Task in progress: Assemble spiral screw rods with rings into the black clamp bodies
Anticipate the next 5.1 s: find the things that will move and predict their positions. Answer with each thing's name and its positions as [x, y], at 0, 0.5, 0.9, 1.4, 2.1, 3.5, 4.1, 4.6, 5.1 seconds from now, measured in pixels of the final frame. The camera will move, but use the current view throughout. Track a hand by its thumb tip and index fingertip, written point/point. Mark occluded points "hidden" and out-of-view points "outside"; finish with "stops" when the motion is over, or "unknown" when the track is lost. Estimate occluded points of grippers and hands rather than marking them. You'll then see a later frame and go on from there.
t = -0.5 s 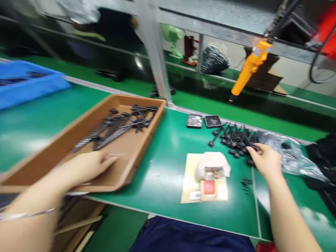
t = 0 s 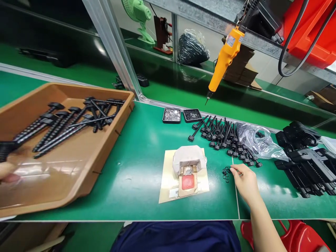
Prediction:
black spiral screw rod: [43, 175] [86, 202] [149, 241] [155, 243] [218, 217] [186, 251] [181, 180] [232, 141] hidden
small black ring: [232, 168] [231, 177] [206, 209] [201, 221] hidden hidden hidden hidden hidden
right hand: [233, 167]/[230, 167] [231, 177]/[230, 179] [202, 220]/[207, 217] [192, 249]/[204, 219] [205, 245]/[210, 215] [187, 229]/[189, 224] [198, 203]/[196, 191] [231, 145]/[234, 145] [233, 170]/[229, 168]

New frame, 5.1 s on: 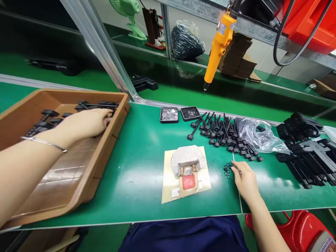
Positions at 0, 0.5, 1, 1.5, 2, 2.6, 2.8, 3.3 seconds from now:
black spiral screw rod: hidden [49, 151] [140, 203] [179, 216] [199, 213] [226, 238] [209, 243] outside
small black ring: hidden [235, 168] [214, 198] [220, 194] hidden hidden hidden hidden
right hand: [234, 166]/[230, 164] [234, 171]/[234, 168] [217, 198]/[218, 200] [217, 203]/[225, 195] [199, 240]/[207, 205] [191, 230]/[189, 229] [205, 223]/[197, 223] outside/[189, 219]

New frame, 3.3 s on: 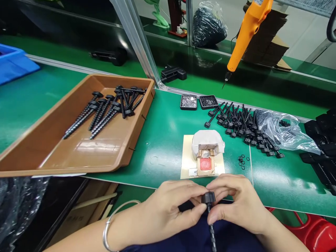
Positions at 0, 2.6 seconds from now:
left hand: [203, 204]/[210, 197] [197, 209]/[191, 233]
right hand: [203, 226]/[207, 193] [238, 186]/[240, 187]

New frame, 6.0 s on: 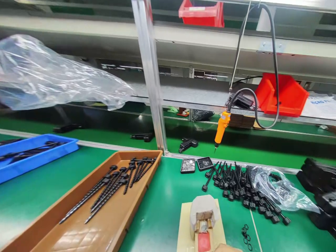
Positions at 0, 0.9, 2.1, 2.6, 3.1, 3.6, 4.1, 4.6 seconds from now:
black spiral screw rod: hidden outside [242, 200] [259, 188] hidden hidden hidden hidden
black spiral screw rod: [129, 178] [129, 178] hidden hidden outside outside outside outside
small black ring: hidden hidden hidden hidden [250, 224] outside outside hidden

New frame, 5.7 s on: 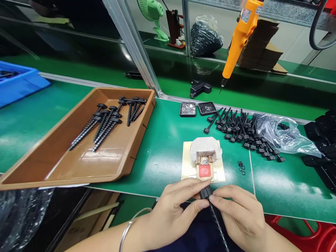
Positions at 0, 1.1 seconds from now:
black spiral screw rod: [215, 218] [215, 238]
left hand: [205, 200]/[214, 184] [206, 221]/[211, 220]
right hand: [222, 202]/[208, 204] [202, 244]/[214, 207]

